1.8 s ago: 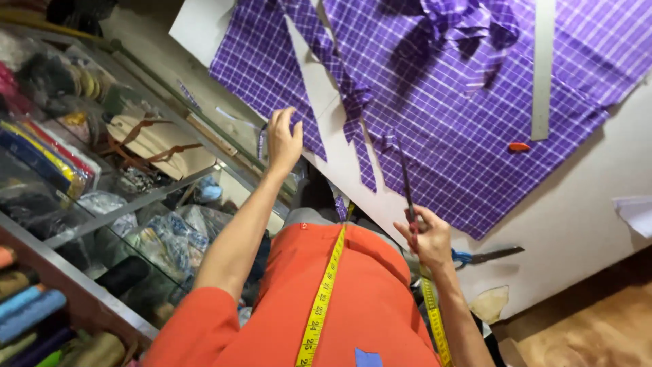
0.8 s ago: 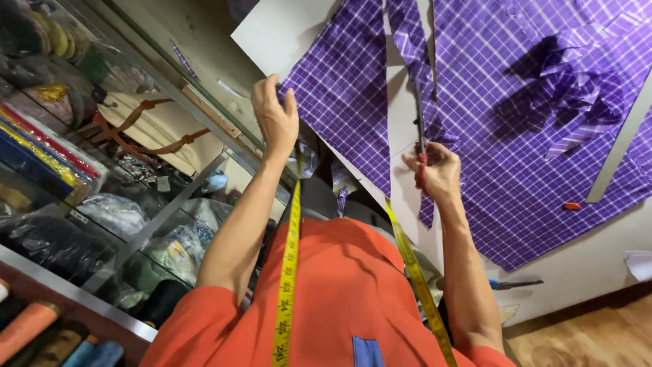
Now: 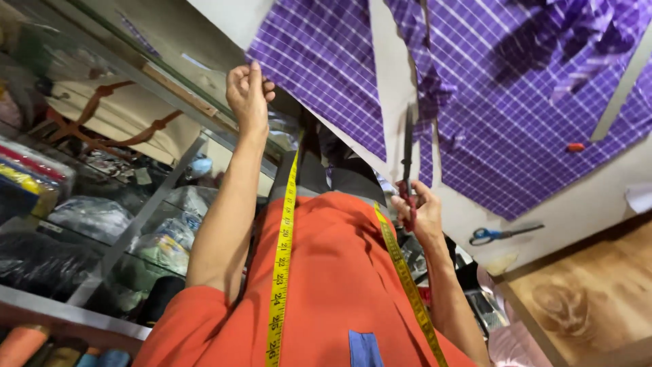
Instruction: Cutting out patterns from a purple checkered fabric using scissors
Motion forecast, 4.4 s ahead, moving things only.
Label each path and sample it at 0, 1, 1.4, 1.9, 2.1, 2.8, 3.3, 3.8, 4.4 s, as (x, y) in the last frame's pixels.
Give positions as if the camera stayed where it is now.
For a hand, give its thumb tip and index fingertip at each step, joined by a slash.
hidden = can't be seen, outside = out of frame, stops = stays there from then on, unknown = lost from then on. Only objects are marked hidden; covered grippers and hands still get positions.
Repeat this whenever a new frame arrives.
red-handled scissors: (407, 168) (381, 203) (379, 200) (379, 198) (383, 201) (386, 202) (383, 197) (383, 193) (382, 183)
triangular purple checkered fabric piece: (324, 63) (345, 108) (345, 108) (345, 108) (345, 108) (342, 104) (344, 106) (344, 104) (340, 100)
left hand: (255, 66)/(252, 70) (352, 163)/(364, 145) (352, 162)/(363, 144) (351, 162)/(364, 145) (352, 162)/(364, 145) (368, 144)/(367, 151) (372, 150)/(371, 157) stops
right hand: (391, 198)/(398, 190) (372, 229)/(376, 214) (369, 219)/(374, 206) (367, 215)/(374, 204) (369, 220)/(375, 207) (374, 223)/(380, 210) (371, 216)/(376, 204) (372, 214)/(378, 203) (372, 207)/(379, 196)

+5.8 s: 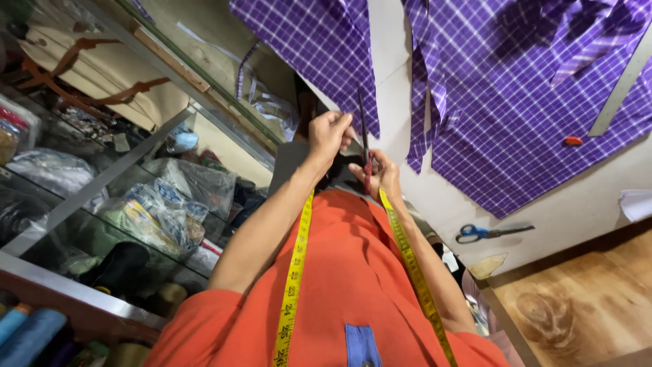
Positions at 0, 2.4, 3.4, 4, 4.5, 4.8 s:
red-handled scissors: (366, 146) (367, 133) (364, 115) (361, 102) (359, 92) (358, 86)
triangular purple checkered fabric piece: (321, 51) hidden (319, 34) (317, 33) (316, 25) (314, 23)
right hand: (351, 166)/(361, 156) (355, 160)/(364, 153) (350, 142)/(360, 135) (346, 134)/(358, 128) (345, 124)/(358, 117) (343, 118)/(359, 112)

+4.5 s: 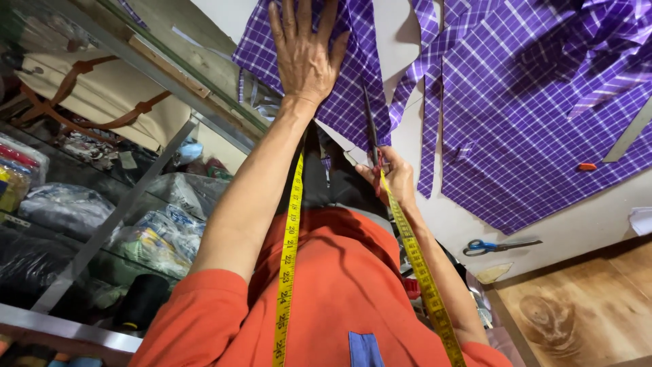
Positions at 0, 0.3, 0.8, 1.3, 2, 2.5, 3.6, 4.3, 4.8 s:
red-handled scissors: (372, 135) (370, 128) (368, 118) (367, 124) (364, 114) (361, 97) (356, 68) (355, 55) (353, 38)
left hand: (346, 29)/outside (345, 29)/outside (348, 29)/outside (346, 37)/outside outside outside outside outside outside
right hand: (358, 167)/(370, 159) (355, 162)/(371, 153) (352, 153)/(369, 144) (352, 155)/(368, 148) (348, 148)/(361, 138) (343, 136)/(359, 128) (336, 108)/(353, 99) (333, 98)/(349, 87) (330, 80)/(349, 72)

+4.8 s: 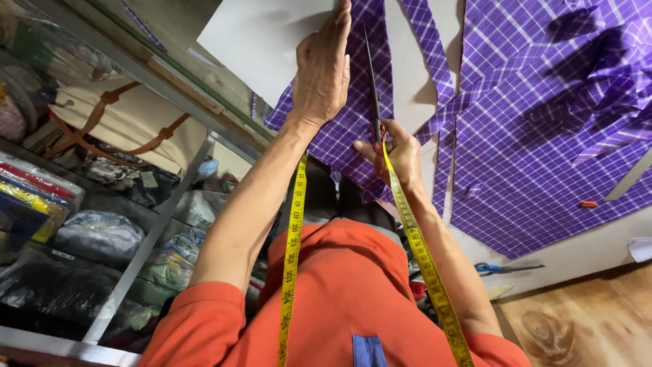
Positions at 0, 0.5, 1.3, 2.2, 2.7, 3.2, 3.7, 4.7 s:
red-handled scissors: (376, 104) (374, 87) (374, 71) (452, 236) (471, 255) (482, 259) (431, 248) (409, 235)
bunch of purple checkered fabric strips: (445, 107) (445, 107) (445, 107) (435, 118) (454, 154) (508, 149) stops
left hand: (343, 57)/(346, 17) (344, 58)/(345, 17) (351, 56)/(347, 17) (436, 130)/(451, 88) (506, 114)/(525, 106) (474, 130)/(497, 106) (390, 144)/(386, 126) (385, 182)/(383, 189)
right hand: (355, 142)/(371, 131) (352, 130)/(369, 115) (357, 117)/(374, 91) (425, 256)/(438, 254) (449, 270)/(461, 264) (462, 273)/(471, 267) (425, 280)/(428, 264) (402, 268)/(404, 250)

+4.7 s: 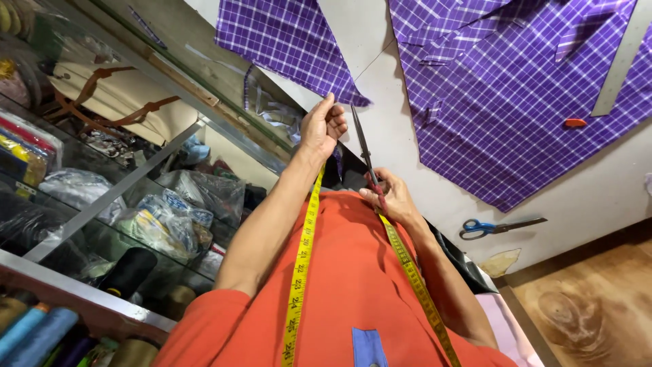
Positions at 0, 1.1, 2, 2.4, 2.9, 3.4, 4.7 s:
red-handled scissors: (366, 156) (366, 148) (362, 136) (357, 128) (350, 115) (345, 106) (318, 58)
triangular purple checkered fabric piece: (285, 46) (291, 51) (287, 49) (285, 46) (283, 40) (284, 37) outside
left hand: (332, 94)/(332, 104) (343, 102)/(342, 107) (340, 101)/(339, 106) (332, 94)/(333, 102) (332, 94)/(332, 103) (334, 96)/(334, 103) outside
right hand: (359, 193)/(364, 178) (359, 174)/(364, 162) (355, 167)/(363, 156) (352, 160)/(361, 147) (342, 154)/(354, 140) (339, 146)/(350, 130) (317, 102)/(321, 86)

